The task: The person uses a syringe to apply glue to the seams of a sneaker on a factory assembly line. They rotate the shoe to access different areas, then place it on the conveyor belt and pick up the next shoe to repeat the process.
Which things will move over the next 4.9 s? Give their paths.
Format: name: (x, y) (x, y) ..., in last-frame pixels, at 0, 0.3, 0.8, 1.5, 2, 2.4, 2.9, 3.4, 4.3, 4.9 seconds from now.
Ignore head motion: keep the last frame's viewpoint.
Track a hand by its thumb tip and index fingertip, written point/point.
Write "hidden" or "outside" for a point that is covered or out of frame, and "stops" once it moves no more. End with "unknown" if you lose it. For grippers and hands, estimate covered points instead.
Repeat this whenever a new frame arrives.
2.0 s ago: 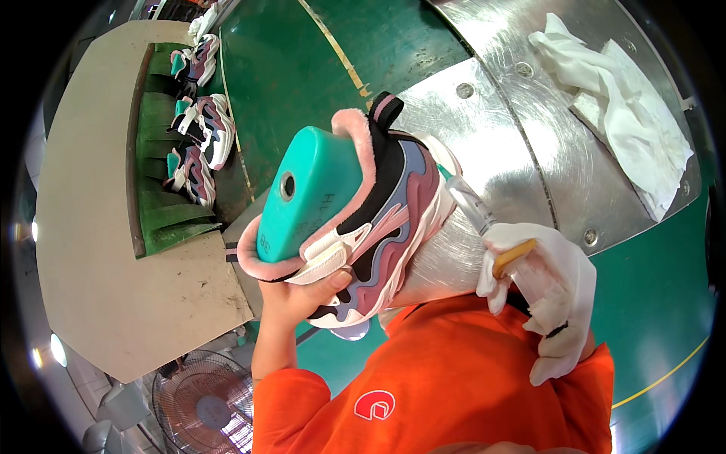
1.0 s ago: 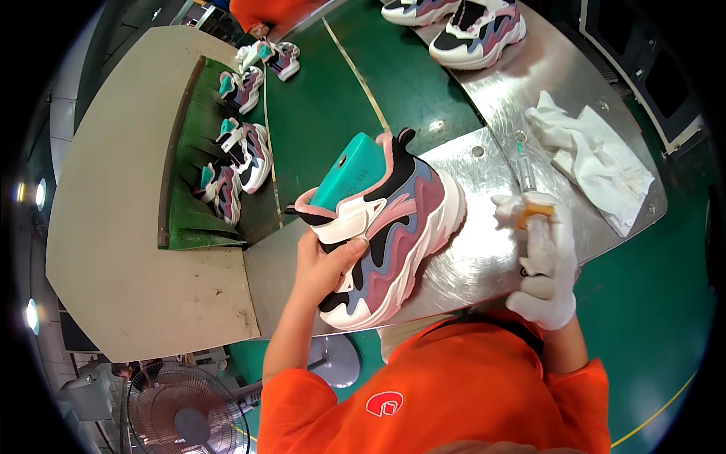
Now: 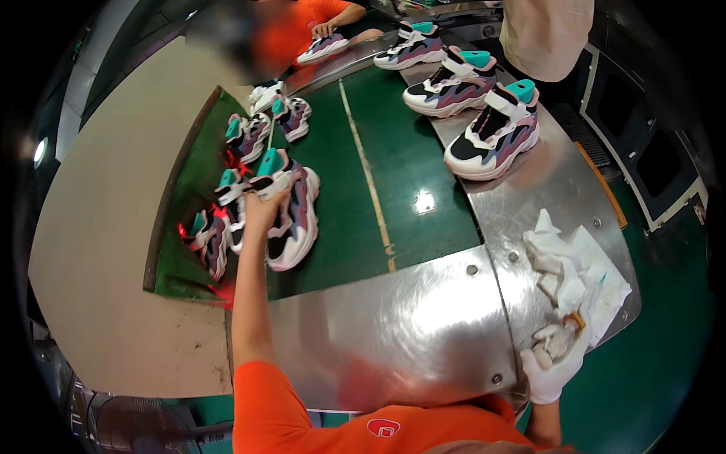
pink, purple and white sneaker with teal last: (289, 210) (290, 206) (290, 206) (290, 206) (290, 206) (297, 195) (276, 227) (303, 394) (314, 410) (317, 406)
pink, purple and white sneaker with teal last: (451, 87) (451, 87) (473, 119) (386, 324) (400, 325) stops
clear glue syringe with green tip: (573, 321) (578, 337) (574, 318) (583, 286) (577, 287) (577, 297) (571, 311) (419, 417) (446, 418) (441, 415)
left hand: (287, 189)/(261, 178) (399, 97)/(372, 67) (484, 129)/(473, 107) (408, 339)/(368, 316) (365, 263)/(333, 218) (310, 198)/(261, 196) (264, 217)/(258, 211) (252, 424)/(231, 346) (287, 440)/(240, 361) (310, 444)/(248, 384)
right hand: (527, 353)/(580, 312) (521, 376)/(575, 332) (518, 357)/(572, 311) (556, 299)/(586, 272) (548, 306)/(580, 272) (541, 319)/(585, 289) (532, 350)/(576, 294) (407, 437)/(358, 435) (433, 442)/(386, 440) (430, 437)/(392, 425)

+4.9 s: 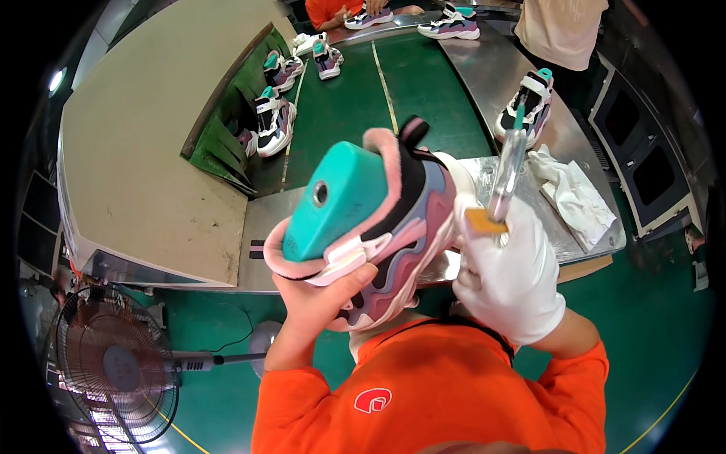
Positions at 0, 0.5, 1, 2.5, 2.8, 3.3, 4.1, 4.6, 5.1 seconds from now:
pink, purple and white sneaker with teal last: (374, 233) (395, 241) (396, 246) (387, 233) (386, 231) (382, 216) (383, 229) (371, 242) (376, 253)
clear glue syringe with green tip: (497, 210) (529, 159) (524, 158) (536, 140) (508, 161) (571, 144) (553, 162) (533, 171) (544, 154)
left hand: (367, 268)/(297, 218) (368, 281)/(301, 216) (383, 287)/(307, 220) (373, 259)/(313, 205) (383, 265)/(305, 216) (369, 244)/(296, 203) (378, 249)/(295, 193) (336, 266)/(261, 246) (357, 283)/(277, 246)
right hand: (480, 260)/(462, 215) (510, 203)/(504, 195) (501, 203)/(501, 201) (509, 193)/(507, 174) (498, 200)/(494, 164) (541, 196)/(525, 137) (563, 274)/(537, 156) (504, 231)/(491, 194) (502, 193)/(508, 190)

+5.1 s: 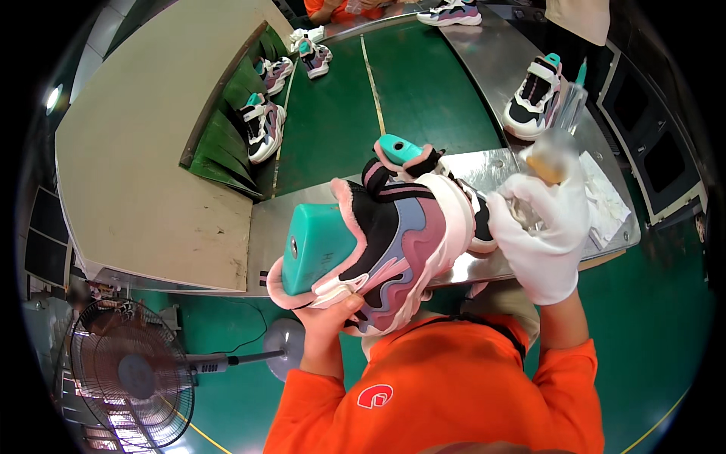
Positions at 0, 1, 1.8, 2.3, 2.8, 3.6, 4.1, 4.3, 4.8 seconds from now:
pink, purple and white sneaker with teal last: (380, 255) (368, 228) (330, 128) (345, 111) (343, 118) stops
pink, purple and white sneaker with teal last: (454, 193) (454, 193) (454, 193) (454, 193) (483, 203) (403, 217) (406, 223) (407, 223) (413, 222)
clear glue syringe with green tip: (554, 153) (494, 170) (565, 206) (560, 210) (572, 206) (456, 193) (455, 194) (456, 188) (481, 188)
left hand: (357, 293)/(276, 256) (348, 254)/(285, 225) (322, 100)/(314, 101) (371, 96)/(341, 68) (405, 229)/(412, 182) (416, 271)/(421, 255) (420, 274)/(424, 257) (417, 269)/(422, 257) (409, 275)/(421, 257)
right hand: (508, 197)/(513, 195) (476, 188)/(489, 169) (530, 240)/(570, 190) (529, 238)/(569, 195) (552, 237)/(576, 195) (512, 158)/(459, 199) (522, 150)/(457, 197) (529, 162)/(454, 193) (528, 132)/(487, 202)

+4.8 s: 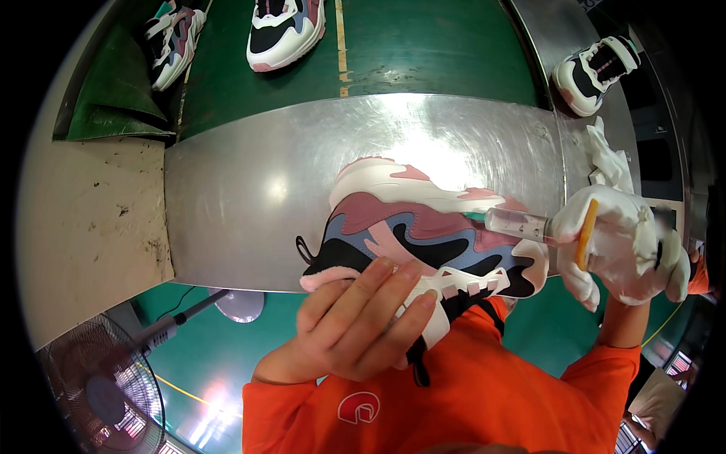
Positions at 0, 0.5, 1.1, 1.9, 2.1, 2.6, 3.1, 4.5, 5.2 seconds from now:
pink, purple and white sneaker with teal last: (420, 244) (425, 246) (440, 236) (449, 225) (447, 229) (457, 222) (492, 185) (450, 179) (523, 234)
clear glue syringe with green tip: (563, 233) (592, 241) (607, 248) (595, 264) (594, 270) (591, 280) (555, 269) (604, 268) (673, 268)
left hand: (410, 346)/(422, 293) (412, 332)/(417, 288) (410, 286)/(423, 277) (442, 284)/(434, 270) (434, 284)/(441, 271) (442, 278)/(455, 246) (473, 222)/(469, 155) (543, 205)/(532, 166) (587, 181)/(574, 100)
right hand: (694, 255)/(546, 234) (702, 260)/(575, 241) (679, 275)/(603, 247) (629, 302)/(592, 268) (614, 318)/(599, 289) (601, 338)/(580, 269) (535, 359)/(556, 323) (565, 326)/(600, 250) (700, 320)/(662, 235)

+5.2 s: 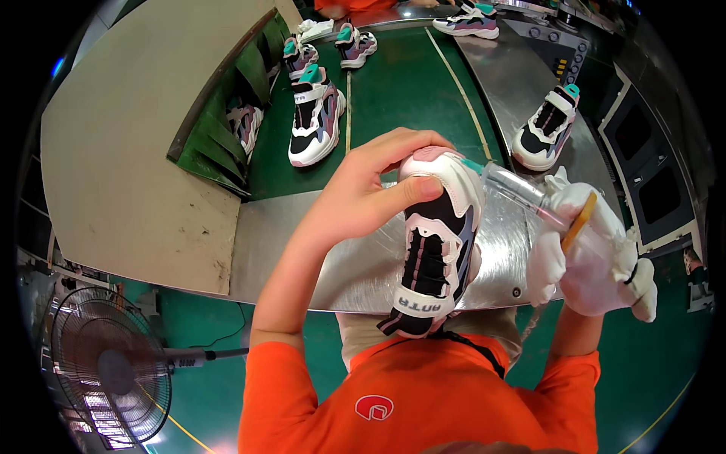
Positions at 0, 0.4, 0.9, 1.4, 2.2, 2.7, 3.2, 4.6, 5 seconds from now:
pink, purple and white sneaker with teal last: (437, 241) (433, 235) (415, 228) (418, 244) (425, 254) (412, 248) (402, 256) (416, 267) (413, 267)
clear glue syringe with green tip: (558, 216) (540, 198) (482, 187) (506, 224) (548, 275) (550, 278) (556, 275) (547, 224) (602, 274)
left hand: (440, 187)/(444, 151) (436, 185)/(439, 146) (375, 170)/(381, 146) (364, 171)/(376, 158) (358, 169)/(374, 166) (354, 170)/(368, 181) (351, 176)/(364, 196) (341, 210)/(353, 200) (337, 207)/(350, 202)
right hand: (632, 241)/(543, 202) (611, 210)/(520, 188) (568, 202)/(480, 184) (552, 229)/(500, 219) (575, 298)/(539, 275) (583, 294)/(538, 278) (572, 293)/(545, 267) (507, 265)/(543, 218) (595, 298)/(596, 268)

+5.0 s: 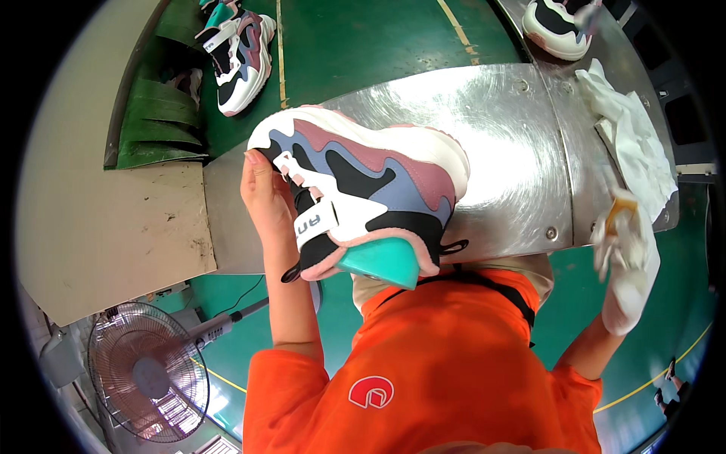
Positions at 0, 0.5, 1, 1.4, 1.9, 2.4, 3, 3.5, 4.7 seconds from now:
pink, purple and white sneaker with teal last: (361, 193) (357, 198) (348, 199) (347, 197) (350, 166) (335, 174) (358, 192) (367, 191) (422, 203)
clear glue syringe with green tip: (622, 207) (542, 202) (543, 200) (538, 219) (536, 204) (528, 204) (514, 212) (519, 200) (525, 215)
left hand: (247, 152)/(271, 138) (247, 155)/(271, 144) (245, 153)/(267, 151) (246, 148)/(270, 150) (268, 114)/(291, 117) (263, 172)/(268, 166) (306, 231)/(320, 222) (311, 239)/(330, 230) (416, 298)/(423, 278)
right hand: (609, 243)/(614, 194) (629, 251)/(510, 194) (606, 243)/(521, 201) (569, 241)/(522, 217) (577, 268)/(534, 215) (577, 304)/(540, 216) (556, 315)/(546, 253) (553, 315)/(512, 197) (535, 340)/(512, 207)

